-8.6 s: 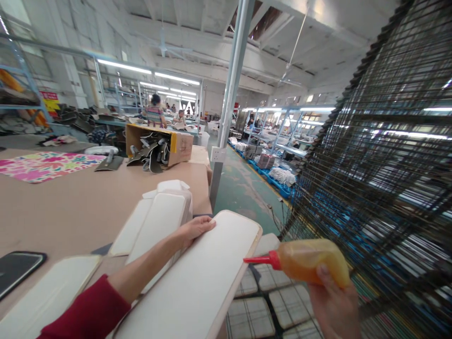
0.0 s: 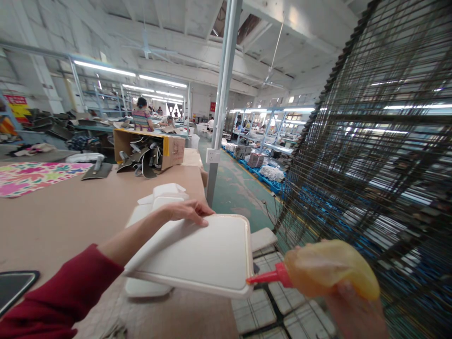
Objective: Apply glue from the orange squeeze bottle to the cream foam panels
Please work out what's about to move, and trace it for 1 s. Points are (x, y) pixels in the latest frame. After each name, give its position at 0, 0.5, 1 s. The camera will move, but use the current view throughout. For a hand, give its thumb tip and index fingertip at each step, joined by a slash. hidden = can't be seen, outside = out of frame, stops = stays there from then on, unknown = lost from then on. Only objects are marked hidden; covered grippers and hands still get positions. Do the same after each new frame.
cream foam panel: (198, 252) (189, 252) (191, 259)

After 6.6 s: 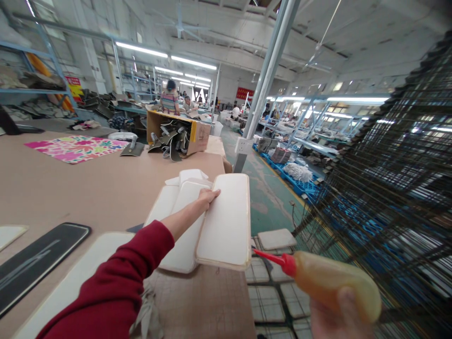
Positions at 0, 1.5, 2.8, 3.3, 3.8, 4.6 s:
orange squeeze bottle with red nozzle: hidden (285, 266) hidden hidden (338, 312) (312, 247)
cream foam panel: (226, 220) (239, 239) (226, 223) (228, 220) (226, 219) (240, 241)
left hand: (222, 190)/(218, 195) (241, 209)/(245, 207) (218, 197)/(217, 193) (214, 197)/(212, 193) (212, 196)/(211, 192) (238, 211)/(246, 204)

